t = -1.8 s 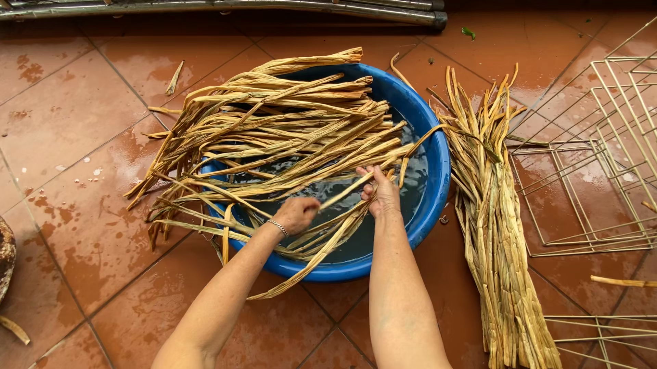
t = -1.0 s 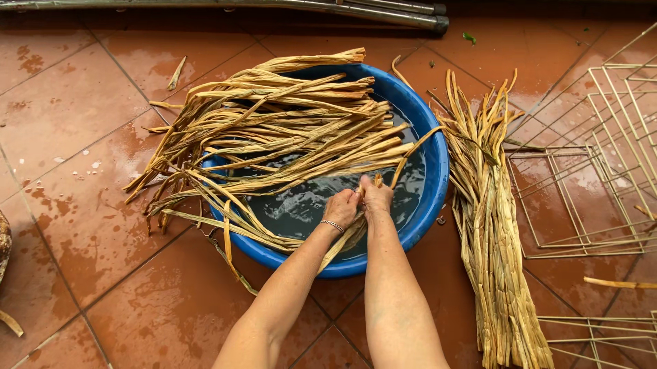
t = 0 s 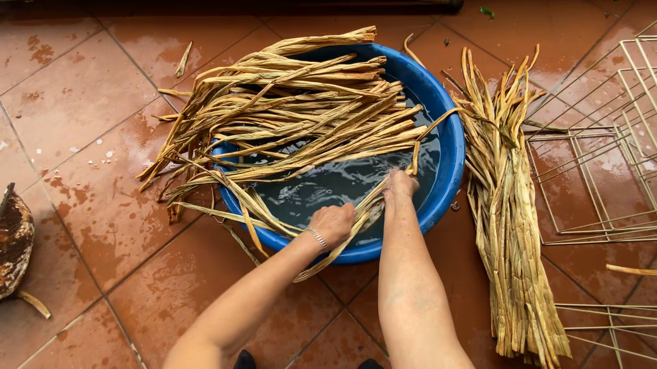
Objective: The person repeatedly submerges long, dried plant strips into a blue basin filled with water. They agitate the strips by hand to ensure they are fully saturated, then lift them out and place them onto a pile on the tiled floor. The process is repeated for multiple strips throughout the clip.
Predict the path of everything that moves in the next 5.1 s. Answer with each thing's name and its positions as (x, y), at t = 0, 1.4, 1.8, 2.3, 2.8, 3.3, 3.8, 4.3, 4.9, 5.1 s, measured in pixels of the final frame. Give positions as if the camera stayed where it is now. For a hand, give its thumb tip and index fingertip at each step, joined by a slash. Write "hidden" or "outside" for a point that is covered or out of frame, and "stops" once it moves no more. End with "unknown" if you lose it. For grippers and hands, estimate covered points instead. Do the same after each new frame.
bundle of dried plant strips: (298, 234) (300, 223) (321, 241) (321, 244) (297, 233) (297, 227) (296, 230) (314, 242) (302, 239) (299, 239)
left hand: (353, 215)/(346, 217) (235, 196)/(237, 196) (356, 195)/(354, 188) (359, 181)/(359, 190) (359, 216)/(353, 220) (280, 260)/(272, 265) (172, 221)/(177, 203) (331, 178)/(335, 176) (364, 185)/(364, 189) (366, 196)/(363, 201)
right hand: (393, 168)/(394, 169) (383, 161)/(384, 167) (372, 169)/(377, 173) (363, 173)/(364, 174) (403, 174)/(402, 173) (412, 174)/(407, 175) (391, 161)/(395, 170) (355, 178)/(365, 177) (364, 176)/(366, 174) (378, 175)/(380, 171)

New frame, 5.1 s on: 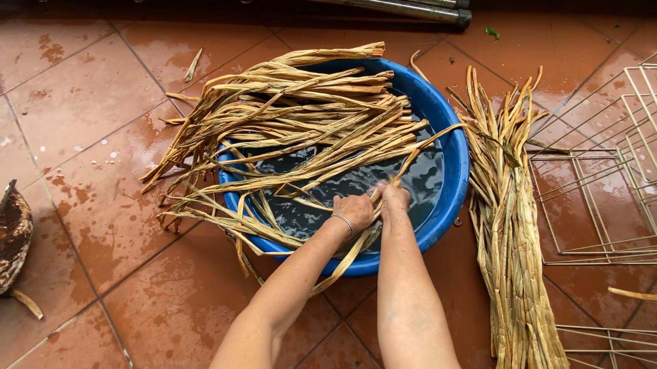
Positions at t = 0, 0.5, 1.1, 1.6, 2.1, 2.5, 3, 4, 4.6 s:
bundle of dried plant strips: (298, 244) (319, 236) (304, 224) (314, 240) (300, 240) (298, 244) (315, 244) (292, 242) (310, 230)
small bunch of dried plant strips: hidden (323, 183) (323, 183) (323, 183) (292, 144) (268, 169) (287, 166) hidden hidden
left hand: (368, 204)/(364, 209) (306, 250)/(301, 253) (189, 266)/(185, 257) (273, 193)/(277, 177) (277, 144)/(275, 143) (260, 199)/(246, 173) (338, 186)/(339, 186) (378, 197)/(372, 199) (308, 238)/(305, 239)
right hand: (381, 183)/(384, 179) (408, 186)/(410, 187) (416, 187)/(416, 185) (380, 178)/(381, 179) (358, 186)/(364, 185) (354, 186)/(356, 183) (372, 177)/(375, 183) (382, 181)/(385, 178) (407, 182)/(408, 183)

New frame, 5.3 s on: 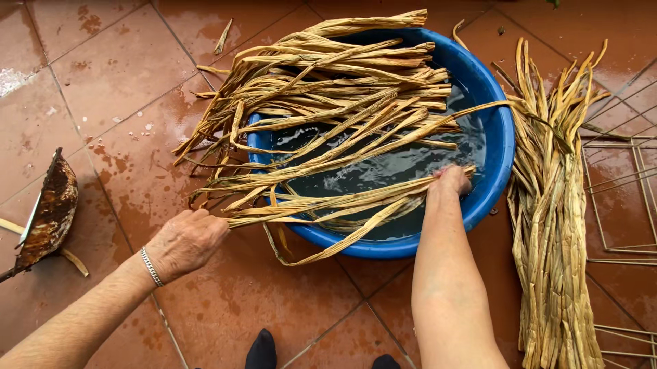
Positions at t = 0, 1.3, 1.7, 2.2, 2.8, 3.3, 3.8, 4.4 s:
bundle of dried plant strips: (334, 205) (354, 227) (331, 225) (337, 212) (332, 206) (331, 205) (321, 214) (322, 218)
left hand: (220, 233)/(215, 234) (397, 168)/(394, 172) (410, 172)/(406, 185) (358, 215)/(355, 217) (217, 254)/(213, 256) (141, 203)/(150, 183) (405, 158)/(395, 154) (393, 167)/(393, 174)
right hand: (449, 167)/(450, 163) (412, 151)/(410, 153) (408, 162)/(410, 159) (444, 162)/(441, 165) (447, 169)/(446, 170) (431, 157)/(435, 156) (427, 151)/(425, 164) (398, 160)/(401, 160)

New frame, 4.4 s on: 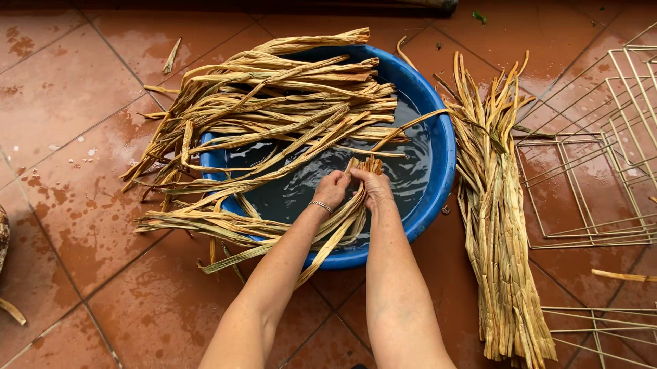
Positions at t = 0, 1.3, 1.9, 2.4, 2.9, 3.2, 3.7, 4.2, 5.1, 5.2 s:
bundle of dried plant strips: (282, 232) (292, 222) (307, 224) (309, 233) (309, 237) (310, 236) (300, 231) (302, 218) (285, 215) (291, 220)
left hand: (348, 176)/(349, 183) (170, 290)/(162, 293) (232, 186)/(237, 185) (323, 179)/(324, 171) (323, 208)/(326, 201) (349, 180)/(347, 181) (359, 181)/(358, 185) (295, 234)/(291, 235) (68, 276)/(72, 270) (48, 266)/(61, 243)
right hand: (352, 169)/(355, 168) (398, 174)/(399, 177) (386, 158)/(384, 169) (363, 163)/(365, 166) (362, 160)/(362, 161) (362, 160)/(361, 160) (368, 165)/(368, 164) (386, 171)/(385, 171) (397, 172)/(394, 174) (390, 162)/(389, 169)

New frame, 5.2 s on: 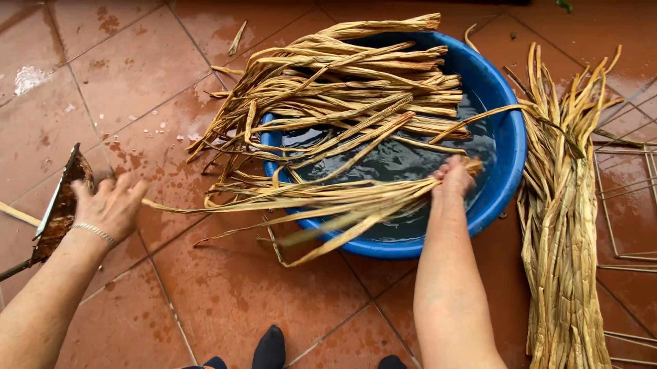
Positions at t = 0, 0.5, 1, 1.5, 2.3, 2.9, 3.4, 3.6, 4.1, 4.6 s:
bundle of dried plant strips: (339, 198) (347, 209) (353, 211) (333, 197) (347, 200) (379, 189) (461, 161) (454, 145) (374, 201) (376, 188)
left hand: (130, 207)/(140, 188) (390, 150)/(381, 148) (394, 164)/(394, 167) (414, 172)/(408, 176) (222, 232)/(221, 230) (376, 233)/(373, 153) (342, 187)/(340, 177) (339, 136)/(337, 141) (367, 182)/(362, 165) (349, 196)/(355, 181)
right hand: (452, 151)/(450, 159) (420, 157)/(422, 156) (424, 149)/(424, 148) (438, 153)/(440, 152) (463, 165)/(461, 169) (494, 141)/(484, 146) outside (632, 84)/(656, 77) (440, 168)/(433, 153) (492, 132)/(500, 121)

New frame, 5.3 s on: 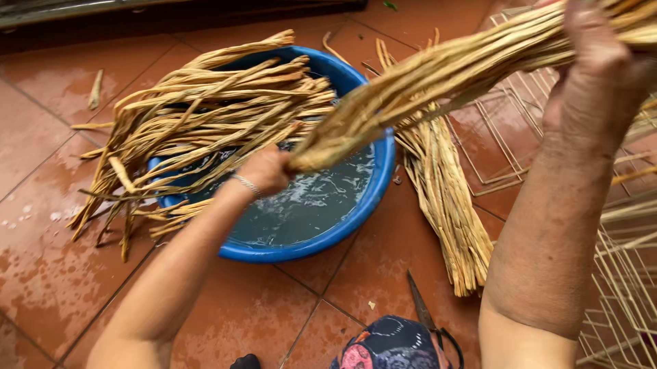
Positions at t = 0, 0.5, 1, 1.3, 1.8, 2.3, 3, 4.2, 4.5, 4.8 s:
bundle of dried plant strips: (370, 113) (393, 161) (459, 201) (464, 203) (447, 172) stops
single dried plant strip: hidden hidden hidden hidden hidden hidden (235, 171) (257, 221) (253, 238) (237, 254)
left hand: (291, 177)/(293, 168) (299, 105)/(288, 85) (370, 169)/(392, 163) (286, 228)/(295, 215) (262, 234)/(265, 221) (277, 235)/(275, 233) (273, 176)/(268, 152) (310, 202)/(310, 205) (292, 230)/(288, 233) (241, 255)/(236, 255)
right hand: (575, 5)/outside (531, 181)/(536, 178) (507, 281)/(520, 280) (530, 297)/(519, 279) (506, 280)/(527, 290) (410, 137)/(402, 127) (331, 155)/(334, 151) (332, 174)/(328, 172) (341, 172)/(338, 172) (352, 168)/(350, 174)

